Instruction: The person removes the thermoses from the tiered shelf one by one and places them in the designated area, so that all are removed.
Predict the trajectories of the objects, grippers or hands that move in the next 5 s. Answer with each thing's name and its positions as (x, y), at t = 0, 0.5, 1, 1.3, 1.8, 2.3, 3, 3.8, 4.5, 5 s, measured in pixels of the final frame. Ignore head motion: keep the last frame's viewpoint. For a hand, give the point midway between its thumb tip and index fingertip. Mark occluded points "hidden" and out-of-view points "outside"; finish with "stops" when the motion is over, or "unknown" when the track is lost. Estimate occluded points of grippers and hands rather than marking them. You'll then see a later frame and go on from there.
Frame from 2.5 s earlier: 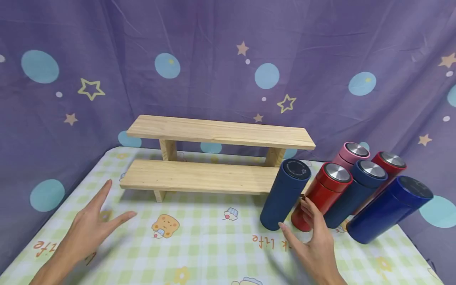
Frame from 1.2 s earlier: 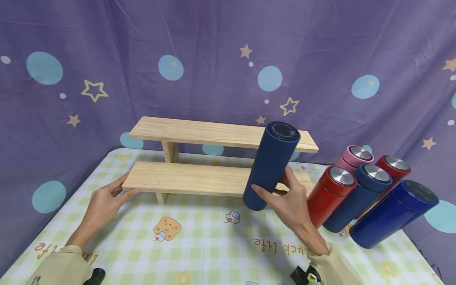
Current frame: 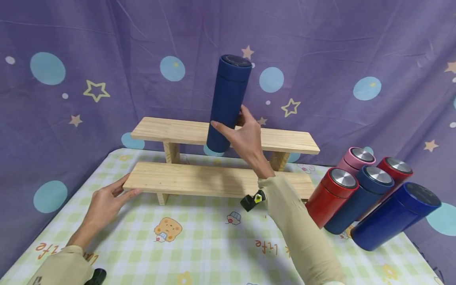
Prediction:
matte navy thermos with black top: (228, 104) (216, 94) (207, 95) stops
right hand: (217, 113) (208, 101) (204, 102) (205, 108) (219, 127) (247, 162) (281, 198) (326, 215) (316, 209) (317, 208)

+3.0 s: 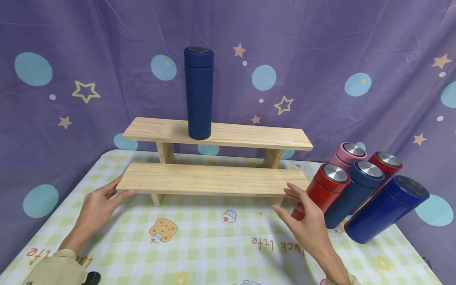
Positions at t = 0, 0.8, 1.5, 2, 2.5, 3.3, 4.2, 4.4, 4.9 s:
red thermos with silver top: (323, 194) (323, 194) (319, 197) (320, 195) (319, 188) (302, 167) (281, 139) (276, 133) (264, 117)
right hand: (275, 195) (319, 211) (310, 205) (311, 204) (309, 197) (292, 176) (271, 148) (267, 142) (254, 126)

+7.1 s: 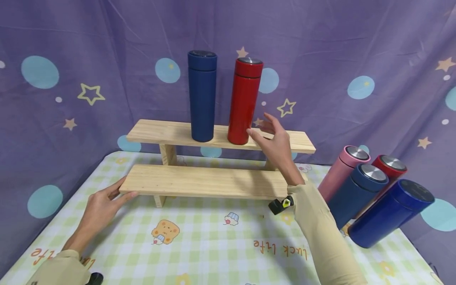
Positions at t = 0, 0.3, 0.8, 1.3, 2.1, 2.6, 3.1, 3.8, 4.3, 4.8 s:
matte navy thermos with silver top: (354, 196) (354, 196) (354, 196) (354, 196) (354, 196) (354, 196) (350, 196) (351, 193) (351, 185) (341, 169)
right hand: (251, 122) (263, 139) (283, 168) (307, 190) (346, 211) (346, 205) (344, 203) (345, 201) (344, 194) (332, 177)

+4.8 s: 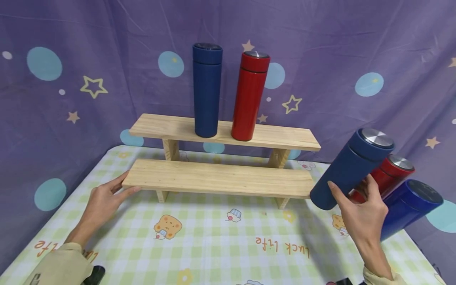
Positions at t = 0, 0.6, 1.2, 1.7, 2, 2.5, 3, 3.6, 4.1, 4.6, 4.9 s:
matte navy thermos with silver top: (351, 169) (327, 143) (317, 120) (312, 110) (303, 104) (294, 101) stops
right hand: (337, 176) (316, 151) (306, 127) (302, 116) (295, 110) (287, 105) (287, 106) (306, 133) (328, 182) (358, 214) (381, 228)

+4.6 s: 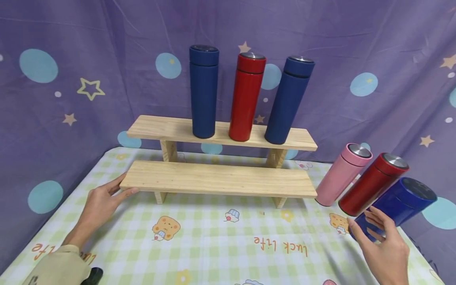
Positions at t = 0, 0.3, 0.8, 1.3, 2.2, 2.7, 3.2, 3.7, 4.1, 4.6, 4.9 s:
glossy royal blue thermos: (397, 207) (397, 207) (397, 207) (392, 210) (386, 203) (364, 194) (326, 183) (286, 174) (258, 167) (233, 157) (221, 151)
right hand: (354, 212) (377, 226) (384, 222) (382, 217) (373, 209) (350, 203) (314, 192) (276, 183) (250, 176) (226, 164) (214, 159)

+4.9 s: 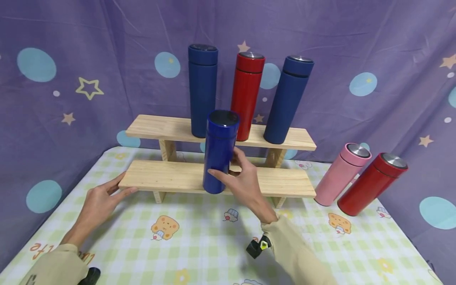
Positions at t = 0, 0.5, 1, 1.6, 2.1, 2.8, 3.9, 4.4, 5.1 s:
glossy royal blue thermos: (219, 151) (201, 148) stops
pink thermos with silver top: (342, 174) (342, 174) (342, 174) (342, 174) (342, 174) (342, 174) (342, 173) (344, 173) (352, 165)
right hand: (213, 158) (196, 154) (193, 155) (234, 165) (297, 178) (335, 184) (335, 177) (338, 177) (345, 170)

